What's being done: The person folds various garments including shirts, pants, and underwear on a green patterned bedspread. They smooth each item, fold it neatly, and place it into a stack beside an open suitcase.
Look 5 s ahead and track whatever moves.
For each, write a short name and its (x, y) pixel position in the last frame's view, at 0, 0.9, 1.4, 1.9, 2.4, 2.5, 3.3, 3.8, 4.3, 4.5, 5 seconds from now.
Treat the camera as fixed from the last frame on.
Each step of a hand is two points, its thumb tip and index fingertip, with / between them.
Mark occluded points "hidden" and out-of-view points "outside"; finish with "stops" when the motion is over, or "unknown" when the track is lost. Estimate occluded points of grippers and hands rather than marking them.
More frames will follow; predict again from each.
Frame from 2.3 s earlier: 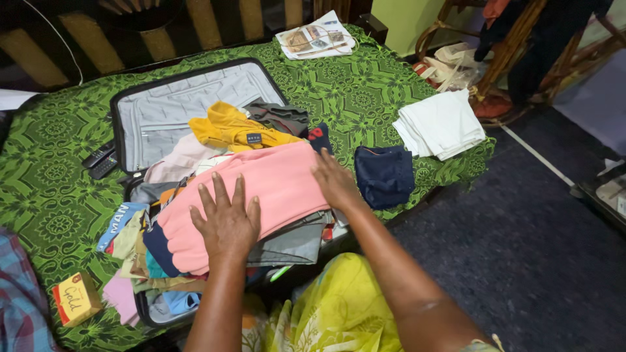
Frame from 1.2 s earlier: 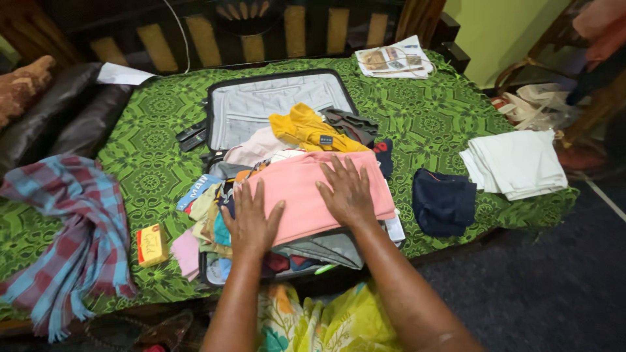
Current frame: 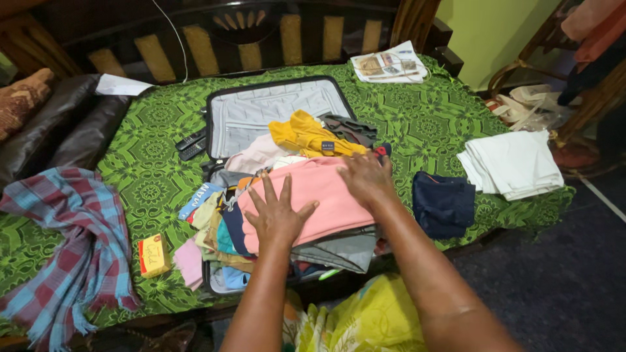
pink pants with navy waistband: (305, 198) (305, 198) (305, 198) (305, 198) (309, 199) (309, 200) (302, 203) (284, 204) (333, 191) (342, 199) (344, 201)
left hand: (318, 206)/(288, 176) (317, 205)/(287, 178) (294, 210)/(267, 186) (233, 221)/(244, 229) (235, 226)/(245, 232) (235, 223)/(243, 231) (229, 218)/(227, 208) (209, 207)/(202, 197) (312, 177)/(298, 166) (345, 176)/(333, 167) (343, 187)/(338, 166)
right hand: (341, 170)/(346, 157) (347, 168)/(355, 158) (313, 205)/(317, 179) (335, 207)/(343, 182) (336, 209)/(345, 182) (336, 208)/(345, 182) (337, 210)/(348, 182) (306, 211)/(297, 181) (305, 217)/(310, 189) (355, 194)/(352, 179) (371, 201)/(401, 171)

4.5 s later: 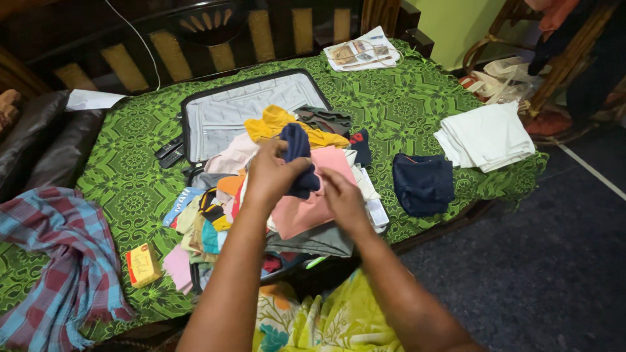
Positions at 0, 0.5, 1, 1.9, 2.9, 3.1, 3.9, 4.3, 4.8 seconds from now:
pink pants with navy waistband: (311, 186) (315, 188) (312, 188) (312, 188) (308, 184) (313, 183) (310, 176) (317, 158) (304, 168)
left hand: (307, 162)/(296, 154) (310, 174)/(305, 155) (321, 196)/(292, 162) (289, 177)/(287, 165) (289, 179)/(286, 166) (289, 180)/(286, 166) (267, 172)/(275, 162) (286, 175)/(279, 153) (264, 148)/(251, 142)
right hand: (322, 180)/(320, 166) (338, 185)/(365, 153) (343, 183)/(339, 162) (344, 182)/(338, 162) (290, 240)/(291, 233) (293, 243)/(295, 237) (308, 207)/(307, 190) (352, 138)/(345, 134) (337, 136)/(333, 135)

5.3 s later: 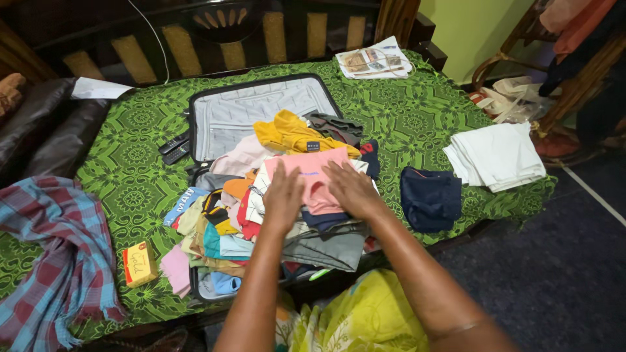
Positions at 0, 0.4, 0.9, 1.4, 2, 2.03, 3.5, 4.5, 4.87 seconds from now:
pink pants with navy waistband: (313, 180) (313, 178) (319, 175) (317, 172) (314, 177) (313, 178) (317, 180) (319, 177) (356, 136)
left hand: (303, 179)/(299, 166) (285, 238)/(277, 208) (267, 209)/(265, 212) (321, 180)/(323, 175) (281, 214)/(274, 196) (285, 218)/(278, 199) (281, 175)/(272, 160) (273, 176)/(260, 162) (284, 187)/(267, 167)
right hand: (327, 186)/(325, 165) (312, 217)/(312, 173) (349, 156)/(337, 154) (348, 159)/(337, 158) (332, 176)/(335, 182) (334, 173)/(337, 181) (307, 237)/(309, 200) (337, 212)/(321, 184) (384, 164)/(382, 150)

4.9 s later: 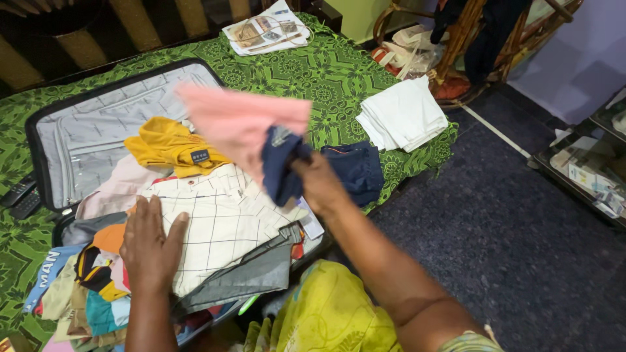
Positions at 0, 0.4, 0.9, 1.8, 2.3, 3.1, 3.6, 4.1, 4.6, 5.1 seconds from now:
pink pants with navy waistband: (249, 135) (386, 88) (343, 167) (340, 169) (334, 166) (336, 165) (336, 165) (336, 165) (336, 165) (339, 170)
folded navy garment: (356, 172) (356, 172) (356, 172) (356, 172) (356, 172) (356, 172) (356, 172) (356, 172) (356, 172) (359, 198)
left hand: (180, 217)/(152, 197) (183, 219)/(155, 200) (182, 218)/(155, 198) (183, 218)/(155, 199) (188, 217)/(157, 199) (102, 213)/(98, 204) (80, 233)/(62, 233) (72, 244)/(62, 248) (63, 235)/(37, 236) (89, 253)/(108, 269)
right hand: (291, 159)/(285, 143) (378, 129)/(382, 125) (354, 198)/(345, 179) (350, 181)/(375, 174) (345, 177)/(349, 167) (317, 191)/(315, 188) (315, 200)/(311, 191) (305, 210)/(303, 190) (311, 199)/(315, 190) (360, 166)/(378, 163)

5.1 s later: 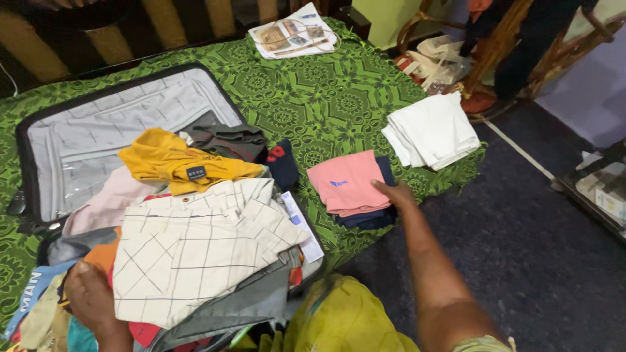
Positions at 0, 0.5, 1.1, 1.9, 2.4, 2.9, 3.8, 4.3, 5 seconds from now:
pink pants with navy waistband: (349, 184) (350, 182) (347, 183) (345, 185) (346, 184) (346, 184) (334, 165) (329, 195) (329, 205)
folded navy garment: (370, 218) (376, 222) (369, 223) (365, 225) (365, 222) (364, 225) (346, 213) (345, 228) (398, 291)
left hand: (84, 265)/(104, 280) (91, 268)/(105, 275) (96, 264)/(102, 265) (94, 265)/(96, 265) (97, 263)/(100, 264) (100, 264)/(102, 263) (97, 267)/(95, 265) (101, 264)/(98, 261) (102, 265)/(92, 258)
right hand: (372, 183)/(392, 179) (373, 193)/(385, 192) (370, 193)/(375, 191) (367, 197)/(383, 186) (365, 197)/(386, 183) (366, 193)/(373, 179) (366, 166)/(362, 151) (354, 188)/(351, 181) (321, 215)/(318, 198)

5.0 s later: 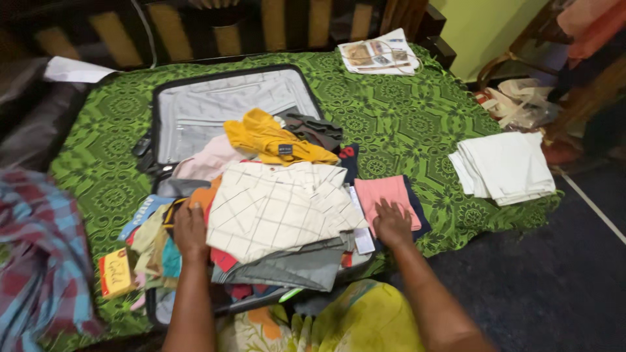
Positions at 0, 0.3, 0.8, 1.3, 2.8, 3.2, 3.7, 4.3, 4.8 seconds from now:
white checked shorts: (281, 206) (281, 206) (281, 206) (292, 211) (463, 240) (369, 263) (347, 238) (309, 212) (314, 214)
left hand: (196, 206)/(189, 199) (197, 202)/(193, 195) (236, 204)/(221, 195) (240, 202)/(229, 198) (417, 191)/(448, 178) (281, 239)/(316, 259) (250, 223)/(270, 230) (302, 257)/(299, 216) (344, 267)/(329, 216)
right hand: (378, 219)/(378, 204) (395, 225)/(407, 204) (383, 249)/(392, 230) (385, 252)/(387, 230) (368, 313)/(333, 288) (444, 244)/(398, 210) (419, 222)/(381, 202) (401, 209)/(361, 196) (373, 220)/(360, 205)

